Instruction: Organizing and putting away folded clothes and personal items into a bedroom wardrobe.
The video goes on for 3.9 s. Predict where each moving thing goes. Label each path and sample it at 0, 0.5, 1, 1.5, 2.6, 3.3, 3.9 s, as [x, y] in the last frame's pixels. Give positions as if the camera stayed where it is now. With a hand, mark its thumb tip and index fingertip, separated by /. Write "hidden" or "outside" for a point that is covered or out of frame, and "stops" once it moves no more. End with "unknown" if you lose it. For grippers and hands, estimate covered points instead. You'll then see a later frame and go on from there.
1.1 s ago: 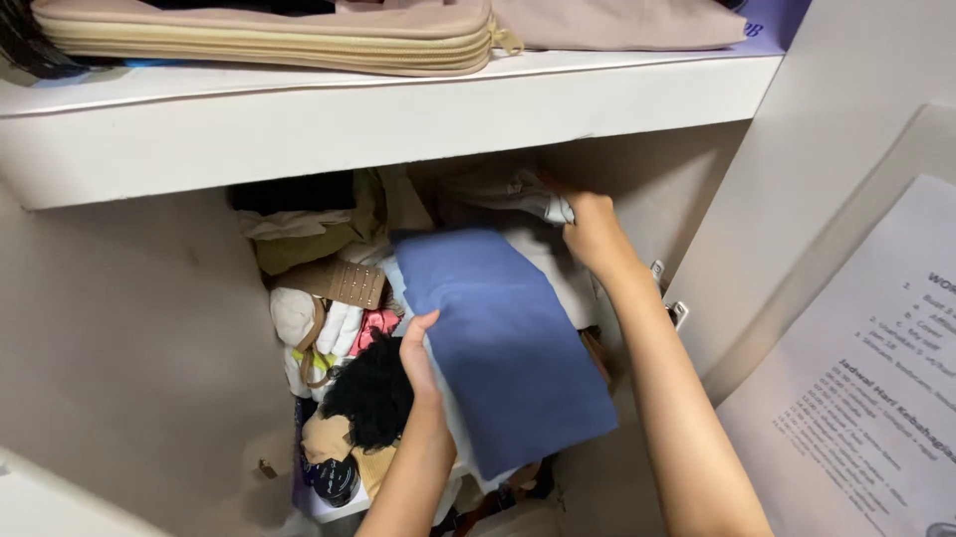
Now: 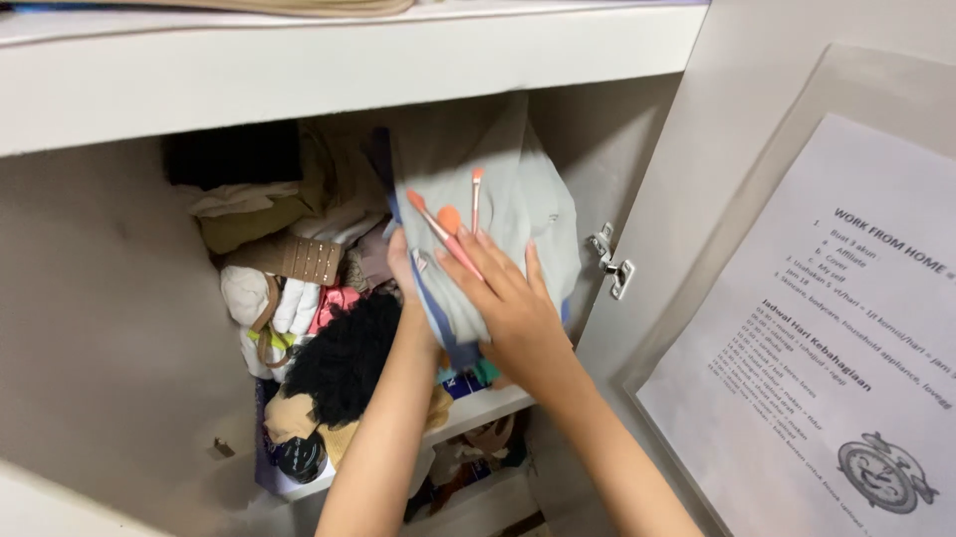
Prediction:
folded blue clothes: [456, 336] [475, 245] [492, 256] [497, 258] [514, 255] stops
folded light gray garment: [485, 216] [490, 194] [487, 180] [488, 176] [495, 183] stops
pink makeup brushes: [453, 231] [471, 185] [471, 173] [479, 178] [562, 165] [505, 132] [496, 169]
left hand: [408, 222]/[435, 208] [419, 157]/[459, 142] [451, 204]/[423, 199] [464, 218]/[445, 191] [503, 155]/[491, 151] [543, 252]/[545, 241] [489, 210]/[483, 206]
right hand: [482, 328]/[442, 259] [489, 239]/[469, 194] [481, 236]/[465, 188] [479, 190]/[492, 188] [556, 185]/[570, 190] [525, 164]/[522, 144] [491, 198]/[510, 176]

